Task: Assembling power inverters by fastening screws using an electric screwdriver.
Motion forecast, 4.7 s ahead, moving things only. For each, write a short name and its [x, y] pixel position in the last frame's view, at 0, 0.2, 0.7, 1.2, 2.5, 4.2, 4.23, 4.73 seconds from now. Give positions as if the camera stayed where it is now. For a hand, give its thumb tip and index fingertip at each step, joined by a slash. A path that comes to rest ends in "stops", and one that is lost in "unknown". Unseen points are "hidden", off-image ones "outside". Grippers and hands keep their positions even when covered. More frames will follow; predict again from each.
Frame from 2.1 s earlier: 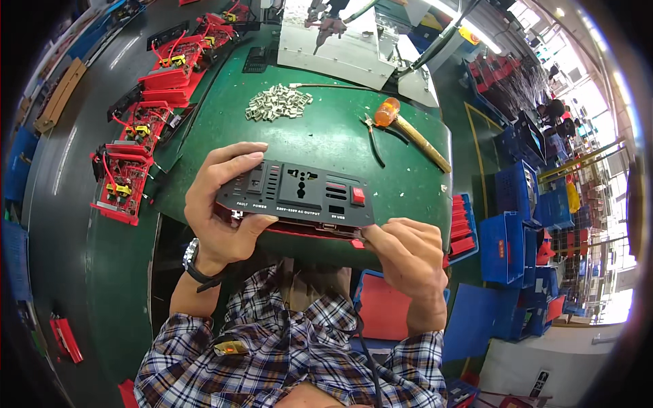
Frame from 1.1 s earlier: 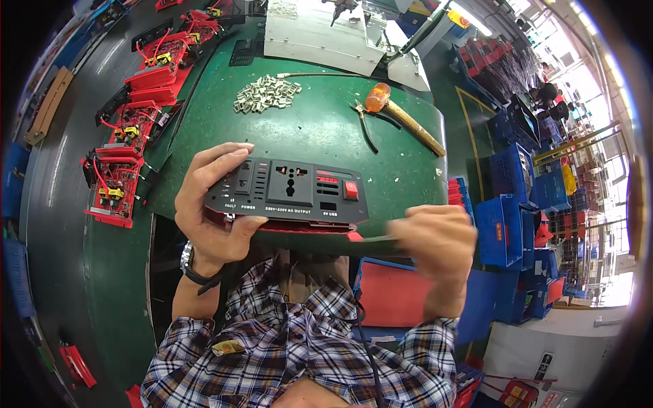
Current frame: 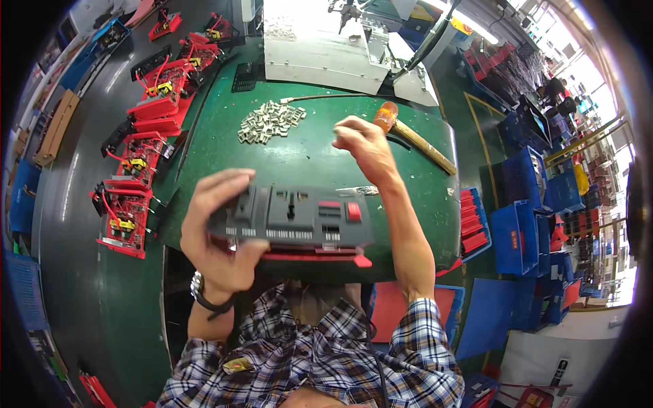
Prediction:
red power inverter with black faceplate: [292, 222] [294, 197] [294, 203] [302, 195] [310, 199] [300, 209] stops
small metal clip: [336, 142] [410, 162] [381, 212] hidden hidden hidden hidden hidden
left hand: [272, 239]/[238, 176] [274, 211]/[244, 154] [274, 208]/[247, 158] [287, 191]/[261, 148] [292, 201]/[258, 160] [301, 250]/[272, 178] [301, 250]/[272, 178] [297, 241]/[268, 177]
right hand: [340, 130]/[336, 132] [414, 158]/[402, 153] [400, 230]/[397, 217] [335, 227]/[325, 215] [358, 221]/[348, 205] [334, 239]/[336, 173] stops

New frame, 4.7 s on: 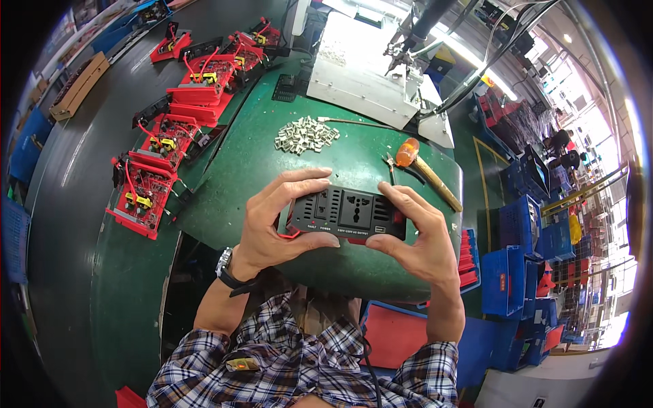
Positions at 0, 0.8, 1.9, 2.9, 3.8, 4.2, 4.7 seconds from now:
red power inverter with black faceplate: [345, 213] [362, 217] [370, 210] [366, 213] [363, 214] [365, 214] [355, 219]
hanging electric screwdriver: [423, 26] [423, 26] [564, 204] [582, 196] [416, 155] [346, 149] [548, 130]
left hand: [336, 244]/[325, 182] [341, 245]/[372, 204] [349, 234]/[374, 192] [349, 225]/[369, 188] [357, 222]/[330, 190] [363, 224]/[340, 175] [363, 246]/[315, 154]
right hand: [367, 247]/[379, 188] [366, 253]/[373, 186] [616, 191]/[618, 150] [569, 149]/[583, 113] [568, 86]/[531, 18] [524, 71]/outside unknown

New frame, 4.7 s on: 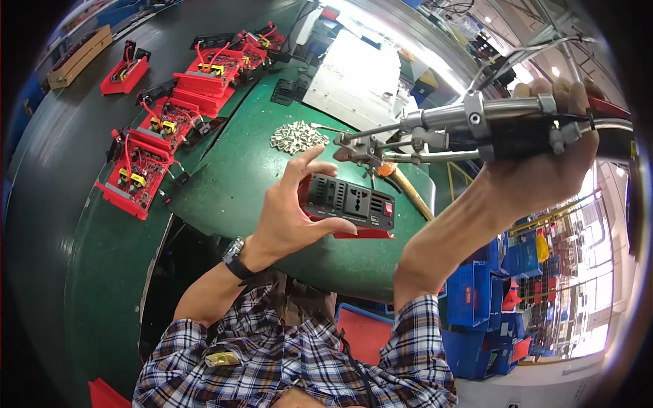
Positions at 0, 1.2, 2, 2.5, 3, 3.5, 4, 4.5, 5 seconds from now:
red power inverter with black faceplate: [349, 206] [348, 208] [359, 212] [360, 211] [359, 208] [362, 207] stops
hanging electric screwdriver: [500, 128] [521, 154] [498, 168] [497, 170] [503, 174] [495, 164] [501, 144] [476, 120] [478, 135]
left hand: [354, 230]/[319, 148] [336, 230]/[342, 159] [355, 233]/[346, 191] [357, 231]/[347, 190] [357, 231]/[345, 188] [362, 227]/[347, 187] [354, 226]/[348, 183] [356, 225]/[363, 178] [357, 226]/[354, 182]
right hand: [571, 114]/[552, 77] [557, 123]/[549, 107] [532, 148]/[528, 137] [548, 144]/[538, 127] [567, 173]/[559, 139] [542, 134]/[543, 115] [539, 122]/[542, 112] [515, 103]/[513, 89] [514, 101]/[515, 90]

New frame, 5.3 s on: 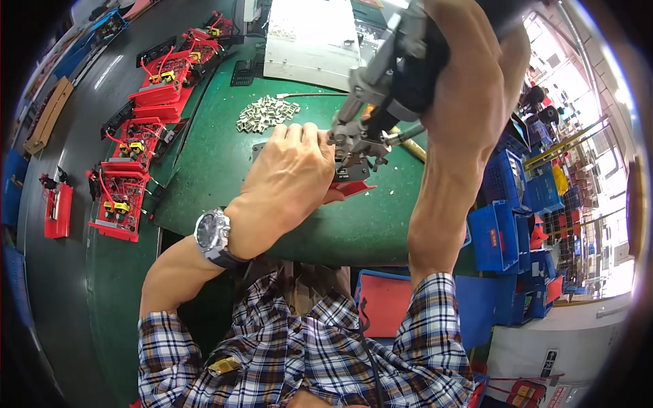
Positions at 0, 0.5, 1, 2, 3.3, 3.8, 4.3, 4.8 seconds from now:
red power inverter with black faceplate: [339, 173] [336, 169] [239, 189] [268, 203] [392, 181] [402, 130] [381, 87] [431, 135]
hanging electric screwdriver: [408, 61] [361, 45] outside stops
red foam sheet: [385, 304] [385, 304] [385, 304] [385, 304] [385, 304] [385, 304] [385, 304] [370, 291]
left hand: [335, 193]/[312, 152] [324, 185]/[319, 125] [239, 203]/[208, 174] [212, 202]/[210, 179] [352, 192]/[353, 174] [380, 133]/[376, 116] [370, 90]/[361, 75] [392, 182]/[412, 160]
right hand: outside outside [389, 153]/[388, 142] [360, 236]/[363, 224] [426, 238]/[429, 237] [382, 156]/[387, 159] [420, 186]/[422, 176] [342, 318]/[334, 325]

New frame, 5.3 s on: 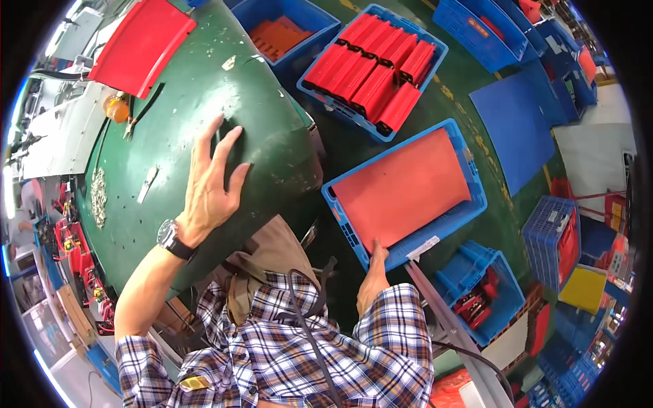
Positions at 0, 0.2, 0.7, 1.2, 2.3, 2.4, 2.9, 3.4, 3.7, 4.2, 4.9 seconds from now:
red power inverter with black faceplate: hidden [383, 229] [383, 229] [383, 229] [405, 235] [393, 268] [95, 339] [126, 346] [118, 340] [102, 302] [99, 253]
red foam sheet: [402, 190] [408, 184] [352, 73] [369, 104] [284, 251] stops
left hand: [245, 165]/[245, 126] [245, 164]/[247, 126] [247, 161]/[249, 126] [234, 160]/[239, 125] [268, 172]/[261, 132] [289, 198]/[282, 147] [172, 340]/[160, 338] [140, 357]/[112, 354] [136, 348]/[105, 345] [113, 320]/[81, 309] [89, 285]/[67, 266]
right hand: [378, 235]/[381, 236] [396, 222]/[400, 218] [345, 151]/[339, 147] [323, 174]/[324, 161] [431, 239]/[428, 238] [460, 242]/[457, 234] [255, 269]/[242, 254] [148, 212]/[138, 169] [124, 239]/[119, 208] unknown

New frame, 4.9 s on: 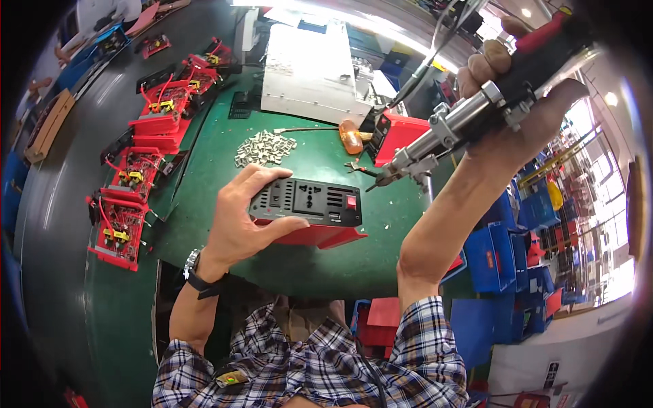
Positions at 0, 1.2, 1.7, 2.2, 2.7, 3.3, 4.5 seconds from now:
red power inverter with black faceplate: [308, 211] [304, 232] [305, 218] stops
hanging electric screwdriver: [495, 97] [499, 101] [406, 34] [336, 26] [308, 23] [364, 31] [410, 31]
left hand: [301, 222]/[287, 174] [312, 231]/[293, 174] [308, 217]/[293, 171] [305, 217]/[284, 170] [306, 213]/[280, 164] [307, 211]/[284, 167] [309, 207]/[284, 162]
right hand: [572, 78]/[494, 16] [582, 92]/[493, 27] [516, 23]/outside outside outside [499, 4]/outside [533, 17]/outside

